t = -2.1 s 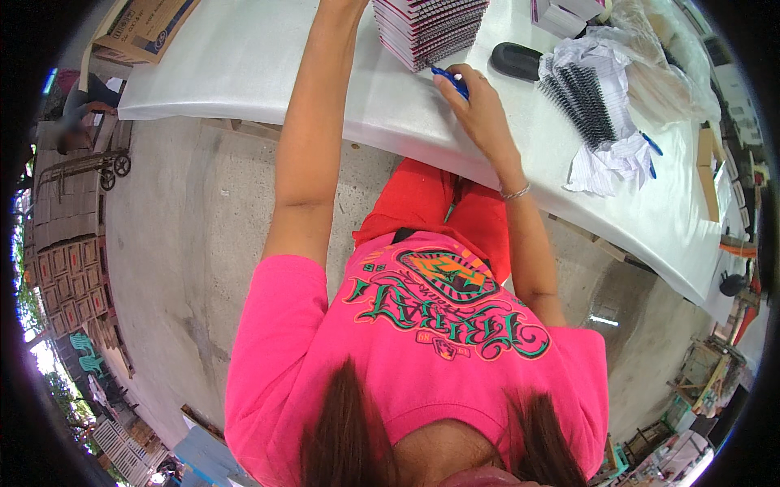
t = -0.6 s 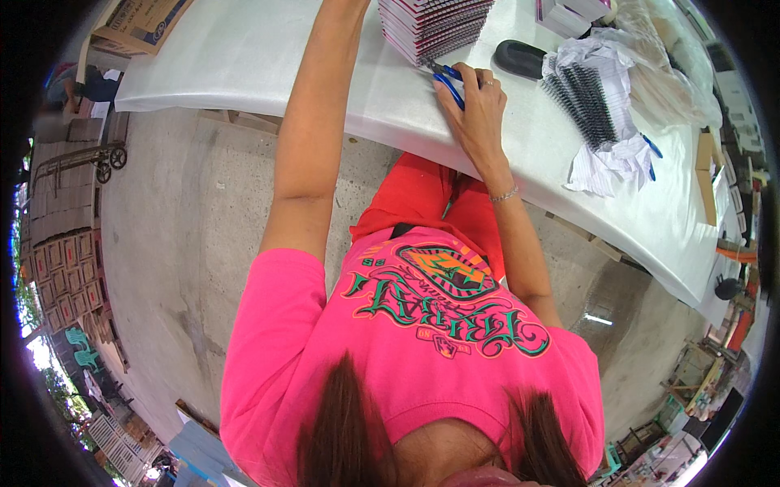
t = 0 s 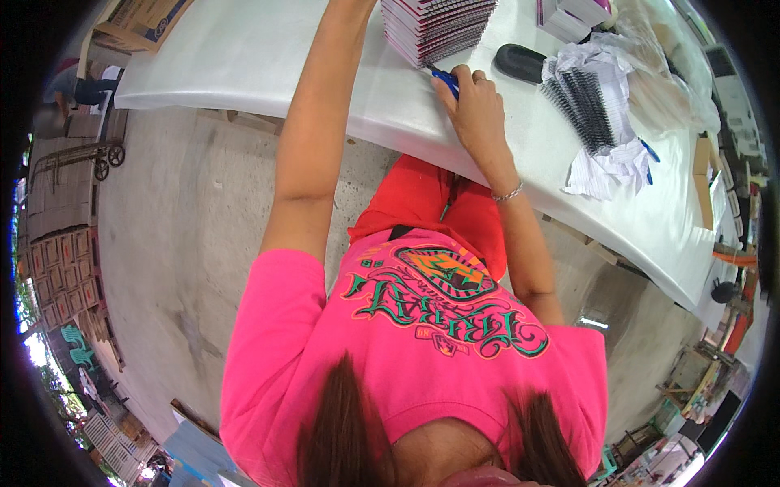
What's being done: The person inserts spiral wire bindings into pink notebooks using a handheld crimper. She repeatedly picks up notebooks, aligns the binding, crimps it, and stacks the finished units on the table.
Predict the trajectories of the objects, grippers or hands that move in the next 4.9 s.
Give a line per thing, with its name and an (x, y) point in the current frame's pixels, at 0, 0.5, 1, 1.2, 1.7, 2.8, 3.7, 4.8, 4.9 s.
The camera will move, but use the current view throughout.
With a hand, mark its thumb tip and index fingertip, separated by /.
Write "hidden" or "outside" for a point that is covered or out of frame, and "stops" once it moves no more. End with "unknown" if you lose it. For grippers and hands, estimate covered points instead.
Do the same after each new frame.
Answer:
stack of pink spiral notebooks: (436, 23) (436, 23) (436, 23) (436, 23) (436, 23) outside outside outside outside
blue-handled crimping pliers: (445, 79) (440, 83) (441, 83) (440, 83) (445, 77) hidden (546, 123) stops
left hand: outside outside outside outside outside (446, 74)/(390, 29) (412, 49)/(377, 16) (404, 11)/(407, 21) (399, 5)/(407, 19)
right hand: (435, 84)/(454, 77) (433, 90)/(451, 77) (434, 92)/(454, 81) (433, 91)/(453, 78) (440, 78)/(456, 75) outside (509, 13)/(479, 18) (469, 48)/(490, 42) (464, 56)/(484, 46)

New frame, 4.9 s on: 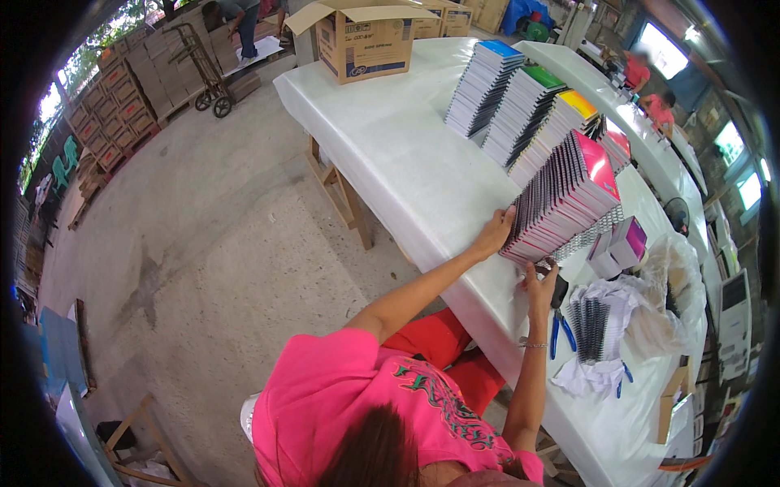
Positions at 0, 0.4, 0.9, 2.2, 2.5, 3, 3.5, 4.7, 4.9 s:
blue-handled crimping pliers: (559, 328) (559, 328) (559, 328) (559, 328) (559, 328) (586, 325) (628, 263) (597, 210) (597, 206)
left hand: (513, 205)/(507, 215) (519, 188)/(522, 200) (523, 183)/(526, 200) (507, 261)/(485, 209) (502, 259)/(488, 210) (499, 254)/(486, 202) (533, 177)/(535, 158) (559, 178)/(559, 169) (560, 177)/(559, 169)
right hand: (528, 262)/(543, 260) (501, 265)/(520, 256) (497, 262)/(514, 253) (562, 305)/(578, 296) (546, 332)/(568, 322) (590, 318)/(586, 311) (626, 261)/(610, 247) (573, 211)/(594, 207) (573, 206)/(594, 216)

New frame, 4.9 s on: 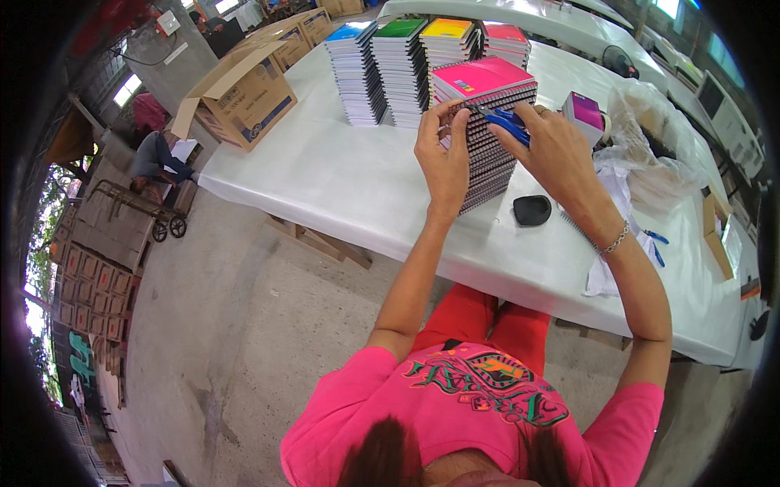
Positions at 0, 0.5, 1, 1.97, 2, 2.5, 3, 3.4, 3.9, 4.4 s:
blue-handled crimping pliers: (502, 121) (505, 121) (520, 129) (510, 135) (510, 136) (504, 136) (515, 141) (506, 143) stops
left hand: (464, 112)/(460, 104) (459, 110)/(455, 103) (447, 106)/(446, 98) (455, 114)/(447, 101) (456, 115)/(448, 102) (461, 121)/(455, 115) (448, 119)/(447, 108) (462, 125)/(457, 122) (453, 128)/(449, 118) (459, 133)/(454, 128)
right hand: (493, 130)/(522, 124) (492, 128)/(517, 117) (504, 137)/(525, 113) (496, 144)/(518, 116) (495, 145)/(518, 116) (491, 143)/(515, 125) (499, 145)/(522, 124) (489, 146)/(511, 131) (493, 155)/(516, 132) (491, 154)/(515, 132)

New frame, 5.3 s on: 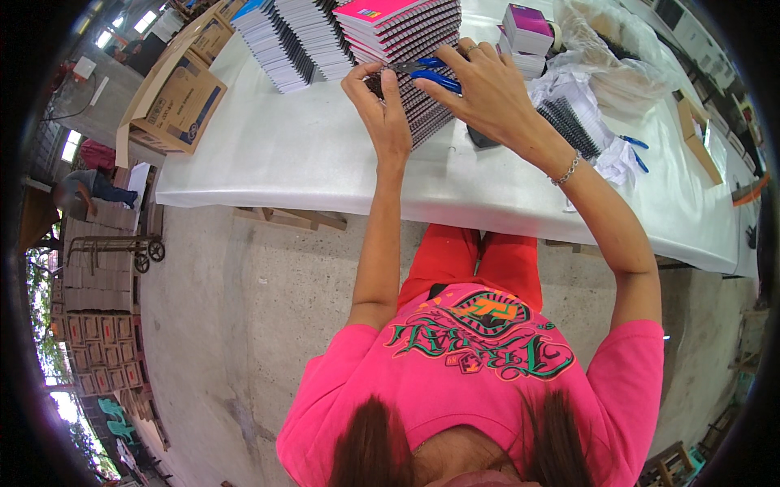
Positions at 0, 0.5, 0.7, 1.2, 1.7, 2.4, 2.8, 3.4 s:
blue-handled crimping pliers: (429, 72) (431, 73) (428, 73) (436, 79) (429, 81) (432, 84) stops
left hand: (382, 73)/(377, 66) (382, 72)/(377, 68) (382, 72)/(377, 68) (369, 75)/(368, 67) (381, 82)/(375, 74) (372, 83)/(366, 72) (386, 84)/(381, 79) (388, 92)/(378, 84)
right hand: (421, 88)/(439, 55) (423, 88)/(444, 57) (418, 87)/(440, 60) (427, 94)/(446, 63) (420, 95)/(443, 67) (423, 98)/(447, 72) (419, 100)/(439, 77) (423, 105)/(443, 77)

